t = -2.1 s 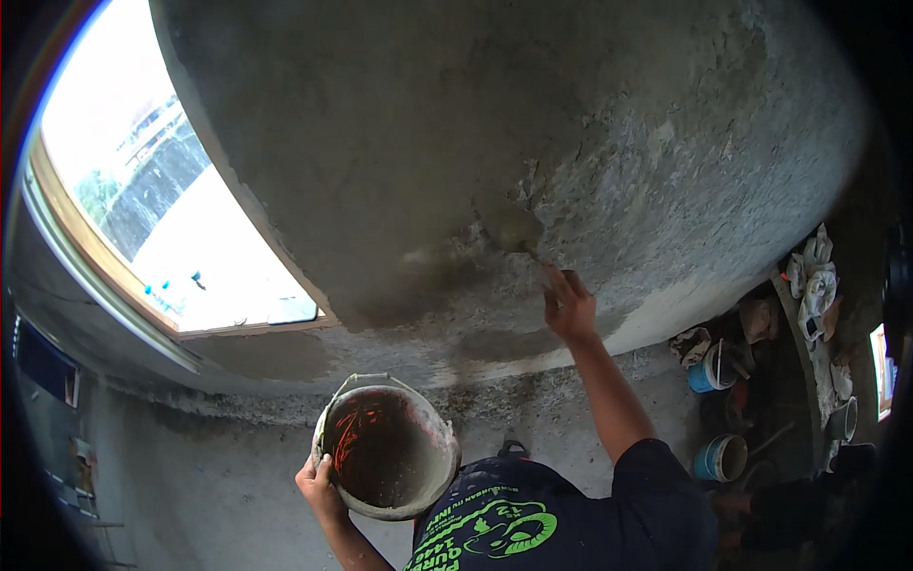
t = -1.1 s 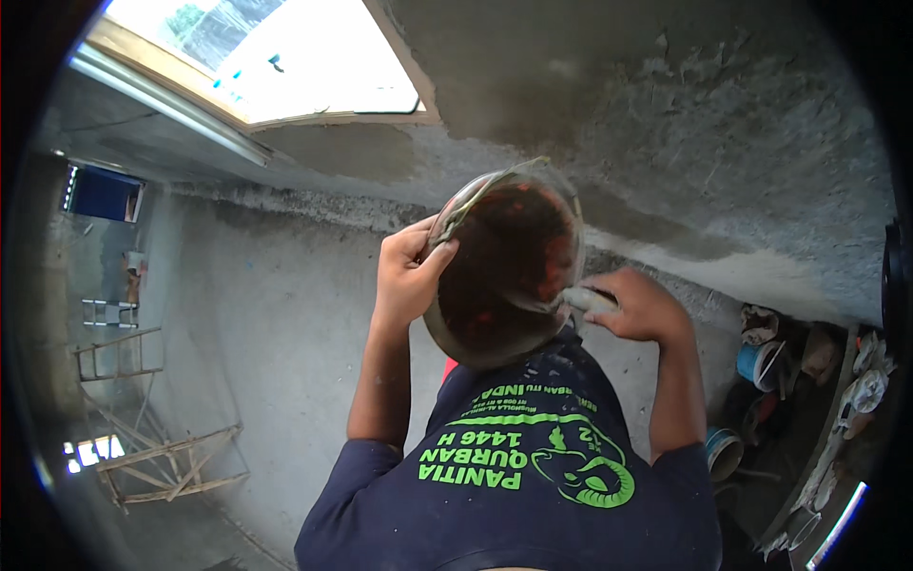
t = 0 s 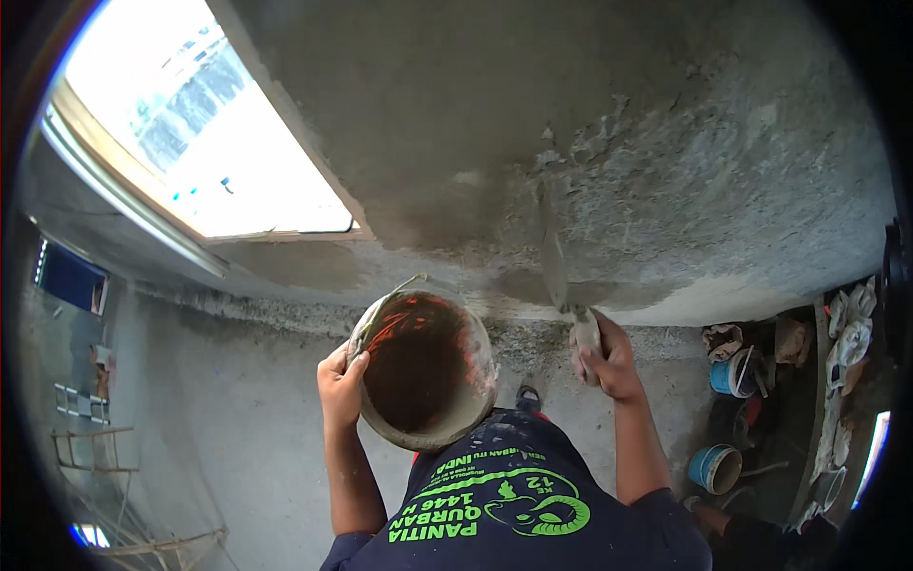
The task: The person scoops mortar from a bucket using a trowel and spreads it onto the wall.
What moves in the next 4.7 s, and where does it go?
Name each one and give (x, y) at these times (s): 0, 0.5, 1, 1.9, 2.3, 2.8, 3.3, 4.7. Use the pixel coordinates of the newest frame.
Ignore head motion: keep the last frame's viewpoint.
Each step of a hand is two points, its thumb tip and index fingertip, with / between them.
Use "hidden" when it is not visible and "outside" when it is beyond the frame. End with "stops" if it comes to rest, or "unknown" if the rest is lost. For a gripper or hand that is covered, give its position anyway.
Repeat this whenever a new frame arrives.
mortar-coated bucket: (424, 368) (424, 371) (420, 372) (440, 369) (448, 376) (433, 375) stops
pointed mortar trowel: (558, 278) (567, 191) (561, 174) (479, 396) (476, 414) (518, 392) (569, 208) (594, 176)
left hand: (366, 356)/(372, 341) (365, 360)/(370, 347) (360, 368)/(363, 351) (393, 362)/(380, 377) (403, 372)/(391, 381) (388, 361)/(390, 347) (371, 366)/(377, 352) (368, 366)/(374, 350)
right hand: (581, 348)/(574, 320) (578, 253)/(592, 232) (580, 247)/(593, 222) (533, 389)/(528, 376) (524, 402)/(512, 389) (587, 387)/(568, 399) (588, 282)/(600, 254) (615, 238)/(630, 214)

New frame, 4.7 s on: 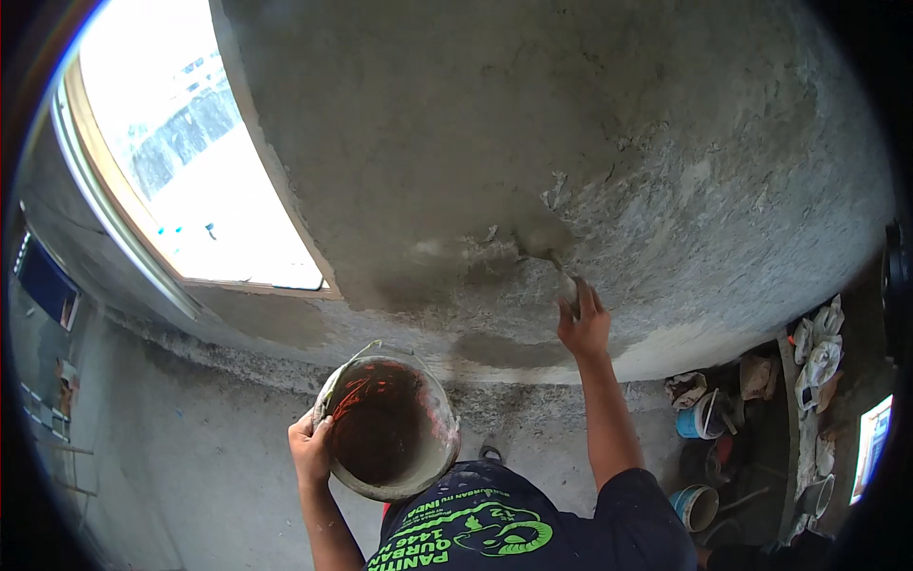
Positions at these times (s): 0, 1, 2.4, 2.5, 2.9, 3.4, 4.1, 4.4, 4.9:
mortar-coated bucket: (387, 427) (397, 423) (379, 422) (388, 417) (408, 411) (412, 410) (387, 412) stops
pointed mortar trowel: (544, 246) (509, 227) (454, 404) (443, 421) (451, 439) (451, 456) (513, 375) (522, 309) (540, 299)
left hand: (330, 419)/(336, 405) (342, 422)/(345, 406) (338, 402)/(339, 397) (346, 401)/(345, 398) (377, 400)/(366, 400) (391, 391)/(375, 396) (341, 390)/(346, 382) (337, 394)/(344, 386) (336, 404)/(341, 391)
right hand: (564, 302)/(577, 280) (538, 298)/(547, 270) (506, 443)/(512, 418) (503, 444)/(506, 418) (495, 431)/(495, 419) (500, 443)/(513, 438) (546, 429)/(521, 418) (534, 366)/(547, 337) (557, 343)/(564, 323)

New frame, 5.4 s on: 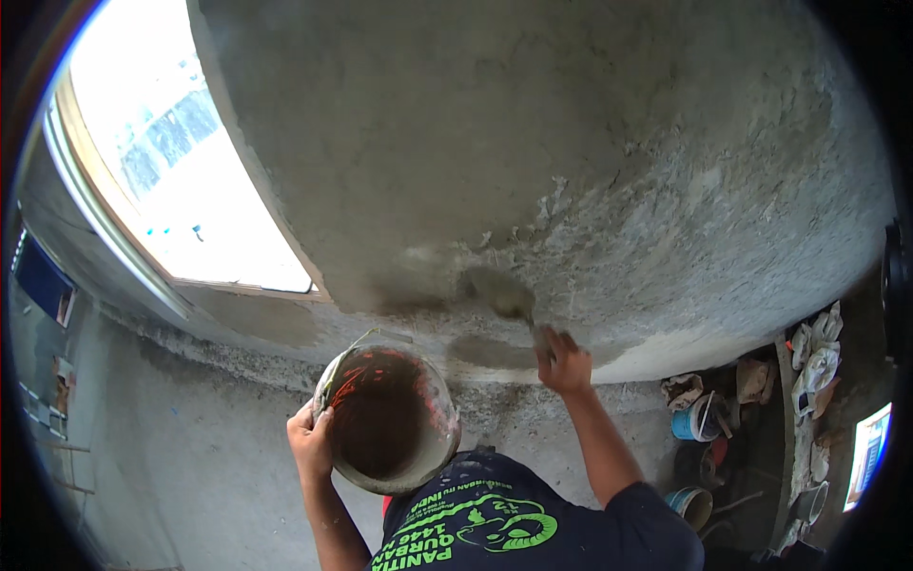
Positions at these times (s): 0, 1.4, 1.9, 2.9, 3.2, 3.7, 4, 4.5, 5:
pointed mortar trowel: (512, 303) (424, 435) (397, 452) (427, 484) (476, 409) (530, 296) (520, 241) (516, 235) (490, 232)
left hand: (329, 410)/(334, 397) (345, 427)/(332, 437) (341, 435)/(334, 437) (330, 411)/(338, 395) (324, 413)/(330, 396) (319, 414)/(324, 397) stops
right hand: (541, 348)/(547, 324) (464, 454)/(468, 432) (437, 472)/(445, 462) (488, 471)/(475, 475) (523, 439)/(499, 441) (540, 359)/(549, 335) (535, 312)/(548, 288) (528, 308)/(539, 283) (513, 307)/(525, 279)

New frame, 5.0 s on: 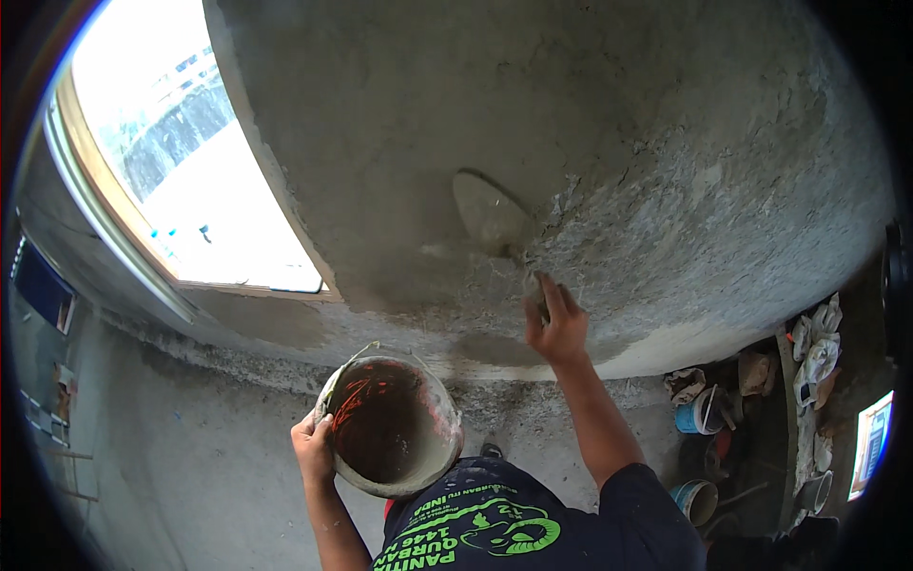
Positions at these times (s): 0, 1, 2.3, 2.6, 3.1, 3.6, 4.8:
pointed mortar trowel: (501, 230) (541, 247) (560, 231) (549, 289) (597, 280) (545, 394) (395, 461)
left hand: (329, 417)/(335, 402) (322, 430)/(327, 414) (345, 424)/(351, 409) (340, 426)/(345, 409) (341, 427)/(346, 412) (340, 427)/(342, 434) (344, 431)/(347, 432)
right hand: (525, 304)/(537, 275) (552, 311)/(561, 287) (576, 306)/(588, 280) (577, 332)/(583, 307) (588, 330)/(602, 313) (553, 441)/(558, 422) (434, 471)/(428, 458)

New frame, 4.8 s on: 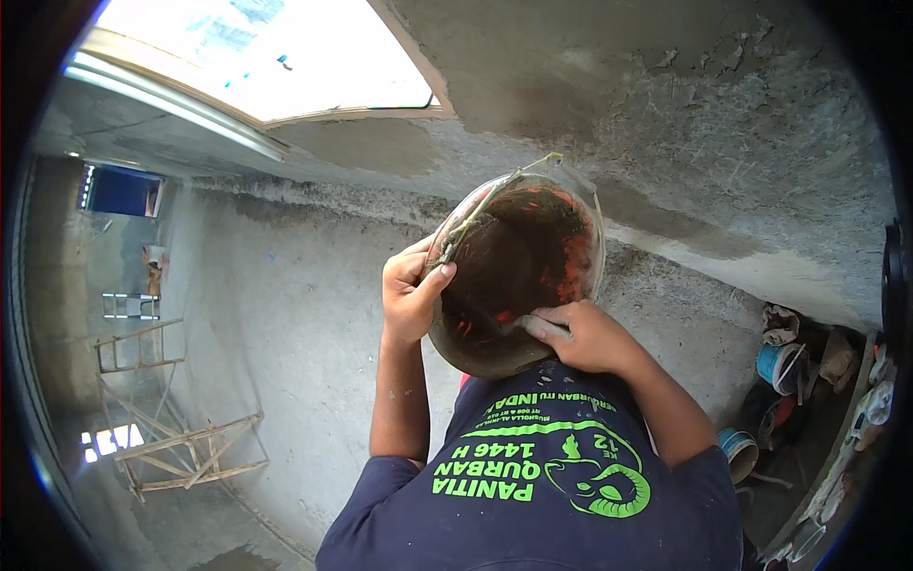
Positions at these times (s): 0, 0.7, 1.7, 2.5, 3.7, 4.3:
mortar-coated bucket: (514, 273) (502, 276) (495, 273) (502, 266) (500, 283) (491, 291)
pointed mortar trowel: (499, 311) (664, 223) (724, 139) (744, 102) (719, 198) (704, 145)
left hand: (449, 272)/(452, 272) (434, 264)/(440, 240) (426, 263)/(435, 243) (433, 257)/(442, 239) (433, 272)/(440, 252) (425, 281)/(433, 262)
right hand: (539, 332)/(535, 314) (700, 287)/(660, 290) (718, 204)/(740, 186) (740, 186)/(763, 166) (702, 257)/(724, 244) (716, 208)/(734, 186)

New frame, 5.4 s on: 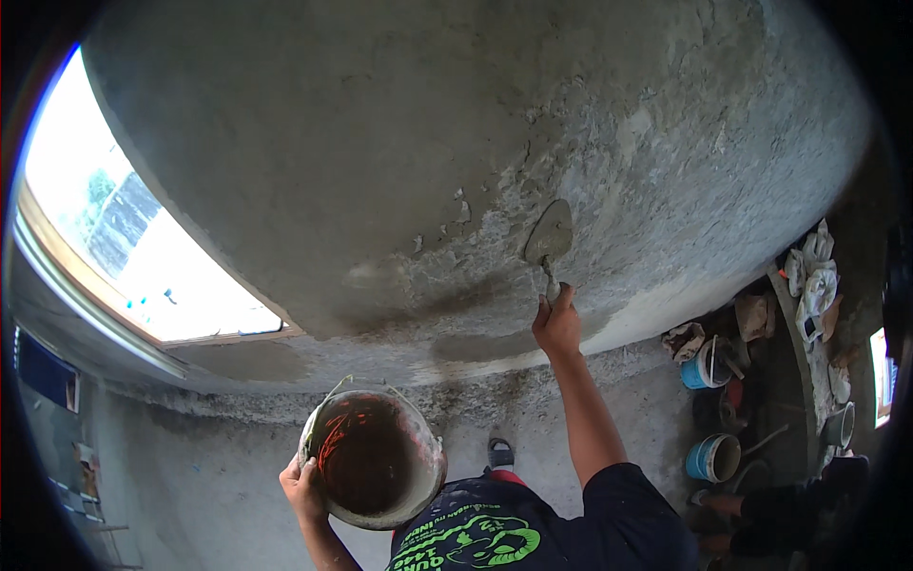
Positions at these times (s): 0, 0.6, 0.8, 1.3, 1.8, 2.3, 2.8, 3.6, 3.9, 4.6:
mortar-coated bucket: (372, 457) (381, 454) (389, 447) (398, 451) (393, 451) (390, 449) (393, 443) (391, 423) (390, 423) (387, 446)
pointed mortar trowel: (548, 244) (559, 420) (535, 407) (467, 445) (488, 462) (460, 455) (509, 460) (509, 445) (525, 399) (593, 373)
left hand: (313, 461)/(318, 445) (323, 449)/(329, 435) (331, 439)/(335, 425) (344, 438)/(349, 428) (341, 442)/(346, 430) (337, 443)/(341, 428) (341, 435)/(346, 426) (347, 410)/(347, 403) (342, 414)/(341, 405) (330, 442)/(336, 432)
right hand: (542, 301)/(562, 283) (562, 446)/(565, 445) (564, 439)/(547, 441) (509, 462)/(504, 472) (532, 468)/(527, 480) (501, 466)/(504, 478) (540, 471)/(545, 484) (553, 444)/(549, 417) (564, 432)/(560, 421) (583, 404)/(603, 399)

